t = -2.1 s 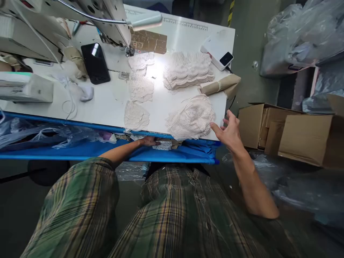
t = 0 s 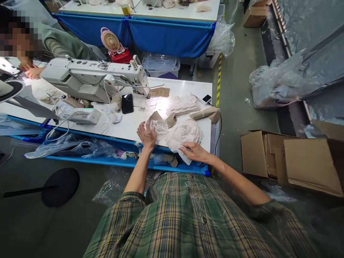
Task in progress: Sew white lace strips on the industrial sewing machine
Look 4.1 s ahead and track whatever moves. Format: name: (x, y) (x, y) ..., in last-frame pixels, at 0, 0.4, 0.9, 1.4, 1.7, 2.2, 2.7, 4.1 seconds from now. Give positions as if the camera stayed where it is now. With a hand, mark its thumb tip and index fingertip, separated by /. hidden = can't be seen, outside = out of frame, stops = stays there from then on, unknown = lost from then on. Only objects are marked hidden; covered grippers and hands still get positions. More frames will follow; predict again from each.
white lace piece: (158, 127) (159, 127) (166, 130) hidden hidden hidden hidden hidden
white lace piece: (184, 155) (185, 137) (190, 135) (217, 131) (210, 129) (195, 161) (185, 135) (184, 143)
left hand: (155, 129)/(150, 122) (152, 131)/(152, 130) (159, 121)/(157, 121) unknown
right hand: (179, 149)/(186, 154) (180, 130)/(183, 134) (190, 128)/(188, 129) (218, 123)/(214, 124) (208, 122)/(206, 123) (191, 152)/(187, 153) (192, 127)/(191, 126) (190, 136)/(188, 138)

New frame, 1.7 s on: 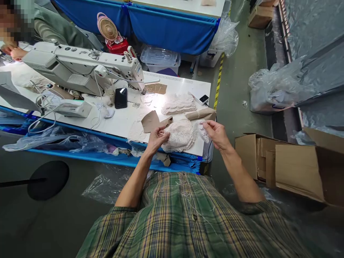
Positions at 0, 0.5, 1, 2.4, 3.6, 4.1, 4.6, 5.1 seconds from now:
white lace piece: (203, 132) (185, 165) (178, 136) (174, 146) (176, 154) (171, 136) hidden hidden
left hand: (172, 133)/(168, 128) (179, 155)/(177, 143) (173, 142)/(171, 139) (170, 143)/(168, 140) (176, 152)/(174, 153) (157, 134)/(155, 133) (184, 131)/(184, 130) (177, 134)/(173, 135)
right hand: (201, 125)/(200, 126) (181, 156)/(178, 156) (186, 129)/(185, 127) (181, 140)/(180, 140) (180, 147)/(179, 147) (189, 130)/(188, 130) (187, 133)/(186, 133) (181, 133)/(182, 135)

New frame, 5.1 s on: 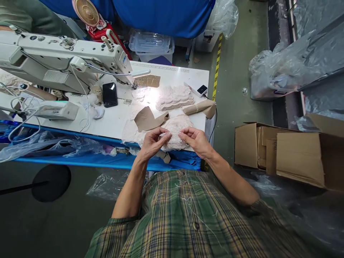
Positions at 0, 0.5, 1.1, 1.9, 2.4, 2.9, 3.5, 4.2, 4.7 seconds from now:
left hand: (173, 136)/(169, 136) (172, 142)/(169, 143) (158, 151)/(157, 152) (147, 136)/(147, 133) (157, 165)/(155, 166) (158, 149)/(157, 151) (157, 126)/(156, 121) (168, 137)/(164, 138) (171, 139)/(169, 139)
right hand: (178, 135)/(179, 135) (179, 140)/(182, 142) (168, 146)/(171, 149) (168, 154)/(171, 151) (165, 146)/(167, 147) (167, 148)/(165, 149) (183, 127)/(182, 127) (176, 135)/(178, 138) (179, 139)/(180, 143)

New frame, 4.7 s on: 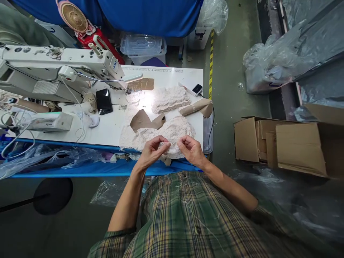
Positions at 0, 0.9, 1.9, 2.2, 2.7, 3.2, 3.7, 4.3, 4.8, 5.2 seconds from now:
left hand: (169, 143)/(167, 144) (150, 133)/(149, 135) (173, 145)/(173, 139) (170, 144)/(166, 146) (167, 143)/(163, 149) (166, 157)/(164, 145) (159, 162)/(155, 150) (144, 147)/(140, 137) (156, 134)/(155, 127) (173, 134)/(174, 125)
right hand: (177, 143)/(179, 147) (181, 128)/(180, 127) (174, 145)/(175, 143) (176, 142)/(178, 141) (177, 141)/(179, 145) (180, 145)/(181, 143) (164, 152)/(160, 156) (146, 139)/(146, 136) (181, 129)/(180, 127) (180, 132)/(179, 133)

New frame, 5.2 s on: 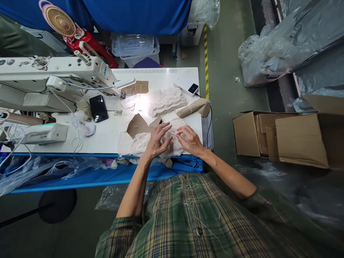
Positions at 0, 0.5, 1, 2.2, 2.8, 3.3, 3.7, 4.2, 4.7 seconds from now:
left hand: (172, 139)/(172, 129) (168, 139)/(167, 140) (166, 142)/(164, 144) (166, 142)/(164, 146) (165, 137)/(165, 137) (170, 139)/(169, 141) (167, 140)/(165, 144) (168, 142)/(165, 146) (166, 156)/(165, 147)
right hand: (178, 136)/(177, 137) (175, 138)/(176, 139) (174, 139)/(177, 142) (173, 141)/(175, 145) (179, 132)/(178, 132) (173, 137)/(174, 134) (172, 138)/(177, 139) (176, 137)/(179, 140) (174, 154)/(175, 150)

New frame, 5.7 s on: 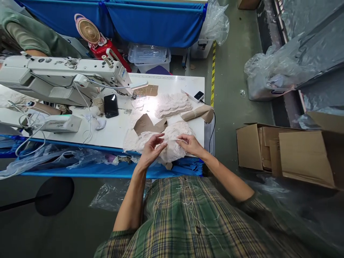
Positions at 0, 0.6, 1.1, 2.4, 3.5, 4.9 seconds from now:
left hand: (166, 144)/(164, 136) (148, 143)/(147, 139) (153, 158)/(148, 158) (180, 147)/(172, 130) (175, 148)/(170, 129) (166, 153)/(165, 140)
right hand: (175, 142)/(174, 144) (188, 134)/(186, 132) (170, 160)/(168, 141) (184, 142)/(182, 133) (182, 143)/(179, 133) (181, 130)/(183, 128)

